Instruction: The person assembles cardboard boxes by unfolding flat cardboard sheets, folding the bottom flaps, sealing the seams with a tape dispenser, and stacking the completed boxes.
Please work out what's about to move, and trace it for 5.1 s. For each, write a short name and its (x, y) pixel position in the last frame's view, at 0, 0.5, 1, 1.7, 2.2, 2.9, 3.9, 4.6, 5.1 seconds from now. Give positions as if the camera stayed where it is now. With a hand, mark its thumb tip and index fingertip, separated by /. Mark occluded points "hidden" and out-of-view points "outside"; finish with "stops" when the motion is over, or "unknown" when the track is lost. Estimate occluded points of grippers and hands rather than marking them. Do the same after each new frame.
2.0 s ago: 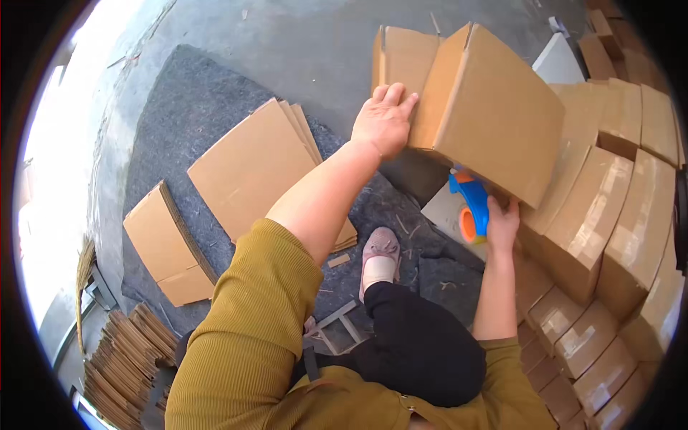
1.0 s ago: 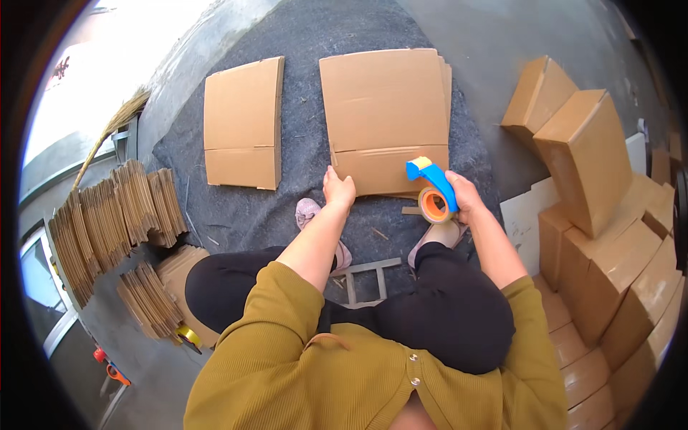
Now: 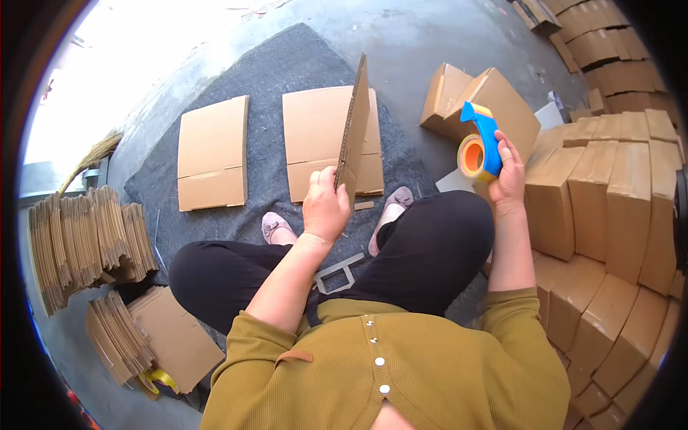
blue and orange tape dispenser: (480, 143) (495, 119) (423, 87) (426, 105) (489, 166) (468, 147) (393, 183) (376, 228) (356, 220)
brown cardboard box: (503, 113) (503, 113) (503, 113) (503, 113) (510, 115) (493, 94) stops
brown cardboard box: (354, 134) (362, 129) (351, 109) (353, 118) (361, 130) (356, 137) (361, 145) (324, 162) (324, 155)
left hand: (342, 186)/(334, 169) (340, 186)/(336, 166) (318, 189)/(313, 172) (318, 183)/(314, 166) (323, 178)/(321, 161) (333, 194)/(326, 162) (334, 167)/(332, 173) (291, 154)/(280, 142) (336, 191)/(328, 187)
right hand: (504, 141)/(497, 130) (515, 119)/(513, 114) (429, 75)/(432, 76) (442, 100)/(440, 98) (517, 158)/(507, 166) (484, 135)/(475, 130) (371, 166)/(379, 162) (357, 210)/(364, 207) (353, 206)/(361, 206)

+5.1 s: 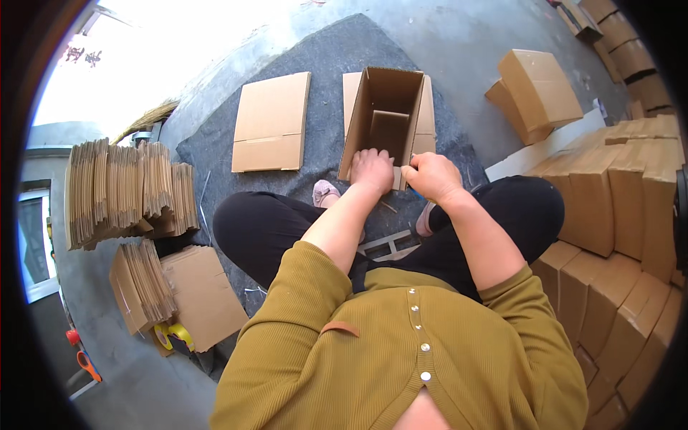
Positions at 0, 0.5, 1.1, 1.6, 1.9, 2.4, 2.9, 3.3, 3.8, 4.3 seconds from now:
blue and orange tape dispenser: (410, 185) (420, 158) (414, 163) (441, 181) (440, 188) (459, 180) (436, 162) (434, 110) (438, 118) (462, 83)
brown cardboard box: (383, 124) (391, 126) (385, 126) (388, 120) (383, 121) (385, 127) (386, 127) (377, 132) (385, 114) (357, 103)
left hand: (391, 162)/(384, 158) (394, 119)/(398, 96) (367, 169)/(342, 134) (378, 142)/(361, 122) (380, 151)/(367, 126) (395, 157)/(374, 130) (379, 154)/(378, 137) (359, 142)/(368, 141) (371, 136)/(383, 137) (387, 48)/(418, 62)
right hand: (408, 169)/(415, 173) (409, 170)/(417, 175) (404, 168)/(415, 148) (383, 171)/(396, 137) (383, 187)/(392, 141) (409, 189)/(408, 138) (420, 147)/(416, 143) (391, 136)/(389, 134) (432, 104)/(431, 108) (495, 67)/(481, 65)

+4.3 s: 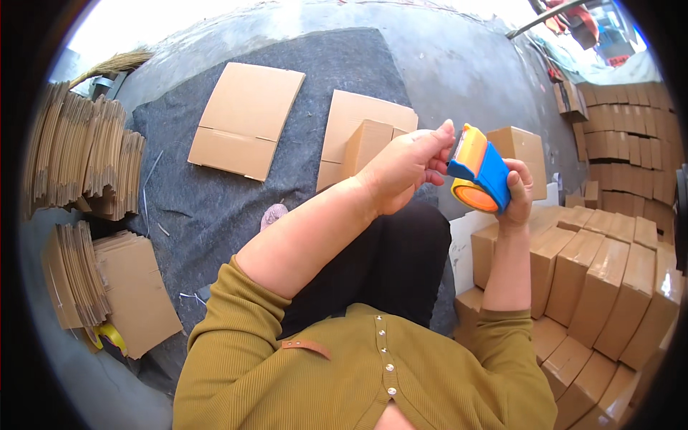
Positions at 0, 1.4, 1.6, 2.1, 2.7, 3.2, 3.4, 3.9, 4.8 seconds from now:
blue and orange tape dispenser: (479, 172) (435, 154) (434, 156) (433, 154) (475, 171) (435, 156) (430, 156) (488, 175) (426, 239)
brown cardboard box: (371, 150) (371, 150) (381, 160) (388, 158) (390, 162) (383, 170) (379, 176) stops
left hand: (444, 124)/(461, 147) (359, 136)/(356, 139) (344, 149)/(331, 134) (399, 136)/(392, 139) (396, 133)/(387, 137) (378, 113)/(384, 125) (355, 119)/(354, 130) (456, 123)/(463, 144) (379, 218)/(380, 220)
right hand: (517, 175)/(502, 161) (445, 149)/(451, 158) (443, 150)/(449, 159) (443, 151)/(450, 159) (483, 172)/(497, 177) (408, 158)/(412, 156) (409, 162)/(412, 161) (525, 175)/(496, 166) (441, 240)/(448, 242)

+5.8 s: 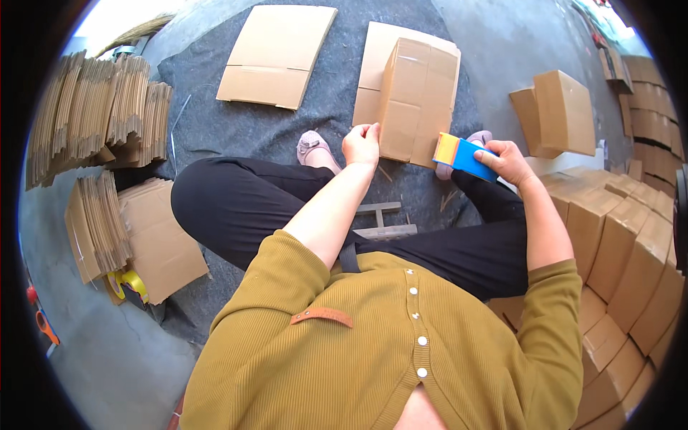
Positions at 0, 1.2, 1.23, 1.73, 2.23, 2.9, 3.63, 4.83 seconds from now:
blue and orange tape dispenser: (466, 157) (491, 162) (491, 163) (451, 156) (454, 182) (445, 170) (538, 104) (481, 96)
brown cardboard box: (417, 102) hidden hidden hidden (415, 97) (423, 92) (429, 69) (425, 70)
right hand: (476, 156)/(477, 157) (501, 163)/(506, 168) (502, 164)/(507, 169) (457, 156)/(469, 158) (422, 176)/(421, 164) (443, 156)/(451, 155) (549, 103)/(547, 98) (495, 92)/(504, 102)

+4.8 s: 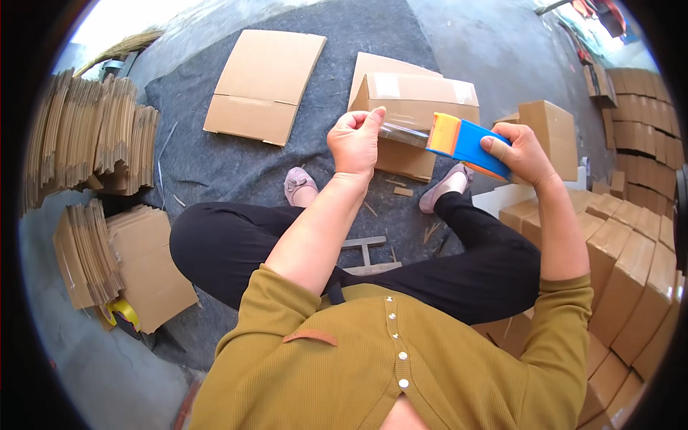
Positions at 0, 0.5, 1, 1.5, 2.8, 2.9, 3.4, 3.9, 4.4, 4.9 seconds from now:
blue and orange tape dispenser: (470, 145) (460, 97) (444, 96) (443, 102) (522, 127) (530, 129) (501, 134) (488, 138) (456, 175) (539, 203)
brown cardboard box: (417, 107) (417, 107) (417, 107) (407, 115) (419, 114) (421, 112) (419, 109) (396, 113) (418, 109) (573, 150)
left hand: (382, 108)/(376, 117) (348, 91)/(345, 101) (350, 98)/(348, 107) (353, 125)/(333, 132) (411, 140)/(395, 95) (409, 139)/(395, 95) (405, 139)/(391, 95) (482, 153)/(485, 122) (353, 117)/(339, 115) (543, 118)/(549, 96)
right hand: (484, 143)/(492, 150) (464, 90)/(482, 97) (448, 90)/(467, 93) (446, 94)/(468, 96) (526, 122)/(539, 126) (531, 125)/(544, 128) (471, 127)/(472, 125) (456, 129)/(454, 121) (455, 157)/(460, 147) (555, 207)/(561, 203)

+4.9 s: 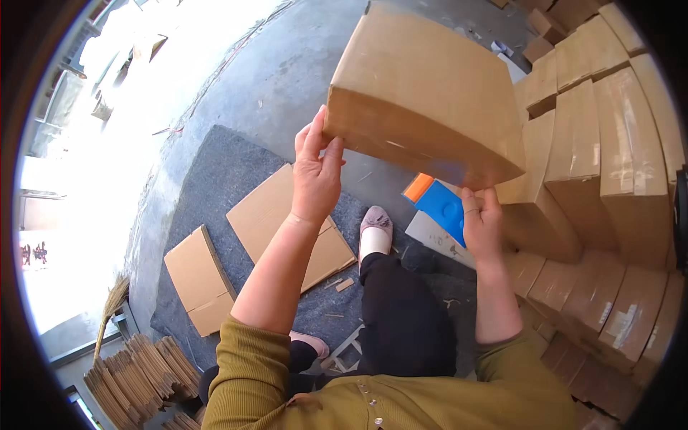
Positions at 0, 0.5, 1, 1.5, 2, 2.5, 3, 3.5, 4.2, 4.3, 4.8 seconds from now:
blue and orange tape dispenser: (441, 206) (414, 223) (370, 172) (423, 20) (382, 58) (350, 161) (310, 277) (327, 268) (321, 272) (325, 270) (345, 260)
brown cardboard box: (428, 99) (444, 94) stops
brown cardboard box: (279, 226) (279, 226) (279, 226) (279, 226) (294, 231) (284, 230) (286, 248) (299, 235) (295, 251) (300, 249) (288, 266)
left hand: (339, 143)/(322, 110) (329, 232)/(323, 222) (290, 299)/(276, 297) (295, 294)/(277, 291) (292, 283)/(277, 286) (297, 282)/(287, 271) (314, 295)/(292, 279) (295, 273)/(296, 260) (289, 281)/(294, 272) (291, 279)/(296, 271) (249, 288)/(253, 287)
right hand: (463, 191)/(472, 171) (429, 209)/(435, 198) (397, 142)/(386, 143) (440, 14)/(422, 8) (398, 45)/(377, 48) (368, 147)/(357, 138) (280, 286)/(300, 268) (288, 271)/(315, 255) (280, 267)/(311, 256) (282, 269)/(311, 256) (302, 287)/(312, 277)

